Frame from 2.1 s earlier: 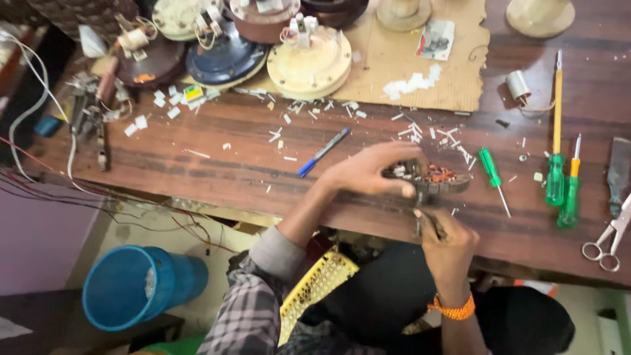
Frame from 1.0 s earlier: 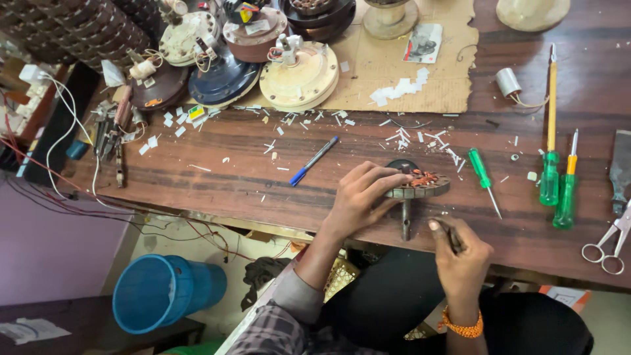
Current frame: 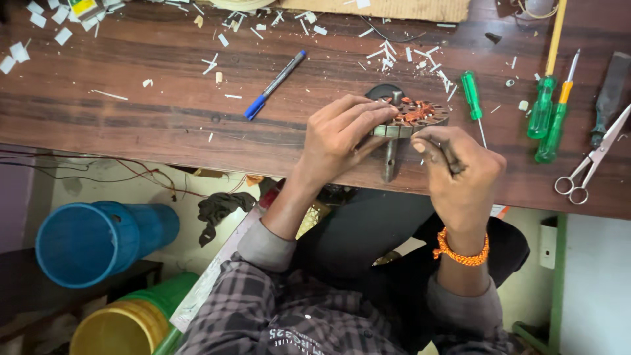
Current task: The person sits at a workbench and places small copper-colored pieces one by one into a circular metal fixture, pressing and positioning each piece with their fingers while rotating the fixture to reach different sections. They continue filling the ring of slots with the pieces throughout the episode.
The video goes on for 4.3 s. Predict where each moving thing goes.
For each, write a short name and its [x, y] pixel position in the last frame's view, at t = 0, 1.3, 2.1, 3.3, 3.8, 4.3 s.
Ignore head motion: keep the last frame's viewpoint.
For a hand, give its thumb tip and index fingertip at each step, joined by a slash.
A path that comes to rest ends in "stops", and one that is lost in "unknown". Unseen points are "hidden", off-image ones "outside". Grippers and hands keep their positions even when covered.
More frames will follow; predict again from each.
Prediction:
small dark metal hand tool: [447, 155] [434, 89] [414, 166] [456, 132] [455, 123] [432, 83]
left hand: [389, 136]/[392, 108] [400, 100]/[408, 81] [392, 144]/[409, 99] [391, 134]/[396, 110] [389, 134]/[395, 110] [413, 107]/[394, 92]
right hand: [420, 138]/[425, 132] [412, 89]/[426, 75] [412, 161]/[414, 156] [431, 125]/[432, 118] [431, 114]/[430, 106] [409, 85]/[430, 78]

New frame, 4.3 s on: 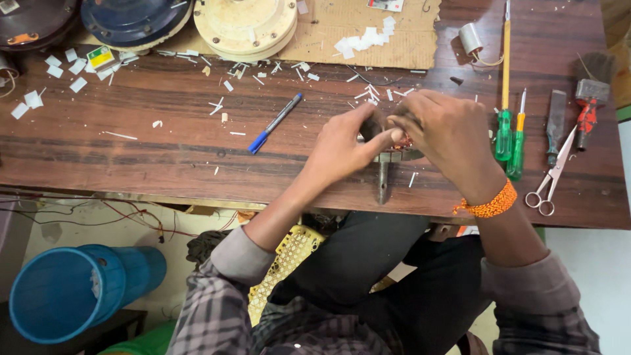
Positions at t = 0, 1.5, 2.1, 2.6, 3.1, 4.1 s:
small dark metal hand tool: [410, 119] [428, 176] [441, 151] [417, 119] [400, 186] [432, 158]
left hand: [396, 139]/[379, 128] [376, 164]/[386, 141] [379, 165]/[385, 141] [393, 137]/[393, 116] [372, 142]/[390, 138] [378, 164]/[383, 139]
right hand: [391, 121]/[408, 115] [412, 162]/[416, 156] [418, 137]/[418, 132] [393, 117]/[406, 110] [377, 177]/[384, 171] [408, 146]/[410, 138]

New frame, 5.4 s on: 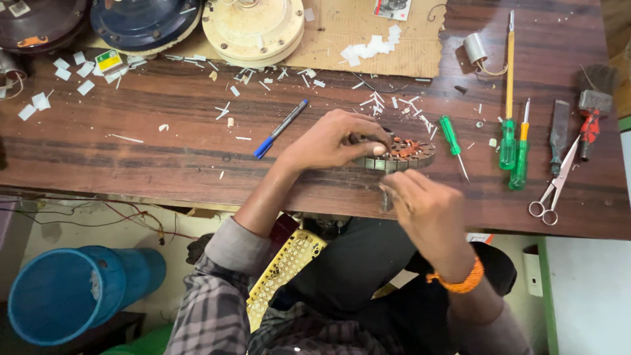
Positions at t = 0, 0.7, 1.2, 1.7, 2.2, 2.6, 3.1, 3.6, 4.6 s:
small dark metal hand tool: [398, 195] [445, 193] [439, 168] [445, 164] [420, 119] [417, 124] [398, 193] [436, 198] [416, 129]
left hand: [384, 155]/[392, 143] [382, 168]/[393, 146] [385, 169]/[390, 146] [385, 172]/[391, 150] [393, 172]/[388, 150] [394, 137]/[399, 120] [384, 149]/[392, 142] [392, 168]/[397, 140] [399, 166]/[390, 134]
right hand: [385, 187]/[389, 182] [423, 182]/[429, 176] [413, 159]/[419, 149] [421, 156]/[421, 147] [402, 118]/[410, 113] [395, 126]/[408, 120] [388, 188]/[387, 183] [423, 186]/[423, 180] [398, 130]/[413, 124]

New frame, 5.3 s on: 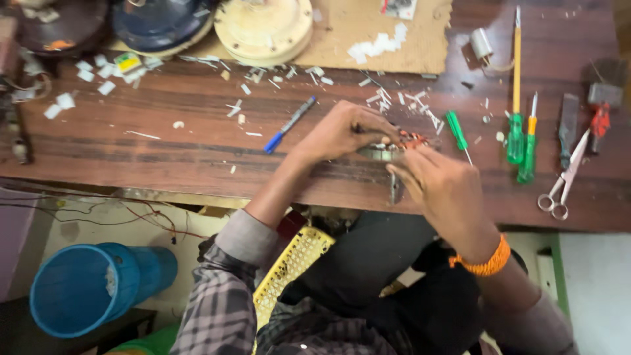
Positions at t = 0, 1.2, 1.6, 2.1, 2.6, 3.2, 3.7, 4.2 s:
small dark metal hand tool: [410, 175] [451, 151] [432, 119] [422, 159] [413, 178] [401, 192] [450, 198] [442, 149]
left hand: [387, 142]/[397, 136] [389, 163]/[398, 141] [404, 152]/[395, 126] [388, 145]/[402, 139] [385, 144]/[399, 139] [383, 143]/[394, 136] [389, 163]/[399, 139] [391, 164]/[397, 143]
right hand: [391, 172]/[402, 165] [423, 139]/[427, 136] [409, 119]/[416, 111] [397, 154]/[406, 143] [396, 167]/[403, 162] [390, 182]/[391, 176] [435, 185]/[440, 179] [419, 139]/[423, 135]

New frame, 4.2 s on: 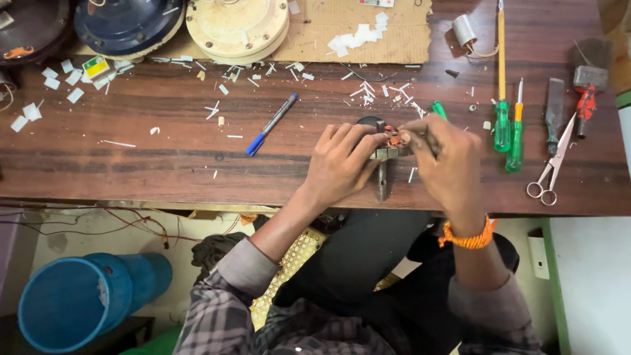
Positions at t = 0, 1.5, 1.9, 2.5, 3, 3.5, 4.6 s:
small dark metal hand tool: [428, 141] [398, 173] [409, 193] [429, 162] [434, 137] [410, 116] [393, 186]
left hand: [378, 159]/[382, 137] [370, 137]/[387, 132] [384, 166]/[389, 133] [380, 158]/[384, 134] [381, 160]/[380, 139] [393, 132]/[388, 106] [376, 152]/[380, 129]
right hand: [405, 131]/[408, 127] [378, 165]/[386, 160] [397, 182]/[398, 177] [410, 149]/[414, 141] [412, 128]/[418, 121] [389, 118]/[410, 111] [391, 181]/[389, 178]

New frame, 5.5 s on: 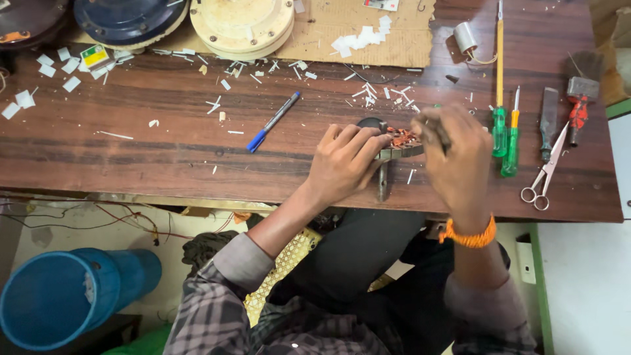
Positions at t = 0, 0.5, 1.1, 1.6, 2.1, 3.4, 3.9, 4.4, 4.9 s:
small dark metal hand tool: [438, 134] [409, 113] [390, 188] [442, 188] [438, 145] [396, 184] [425, 184] [431, 171] [429, 148]
left hand: [382, 159]/[387, 135] [393, 131]/[388, 104] [375, 139]/[386, 132] [380, 159]/[385, 135] [381, 160]/[381, 139] [382, 152]/[388, 131] [364, 155]/[380, 126] [369, 153]/[376, 134] [376, 154]/[382, 135]
right hand: [417, 124]/[423, 119] [389, 111]/[406, 106] [379, 183]/[383, 178] [422, 176]/[426, 170] [411, 135]/[415, 126] [382, 177]/[393, 175] [410, 175]/[413, 168] [408, 162]/[410, 152] [404, 144]/[407, 137]

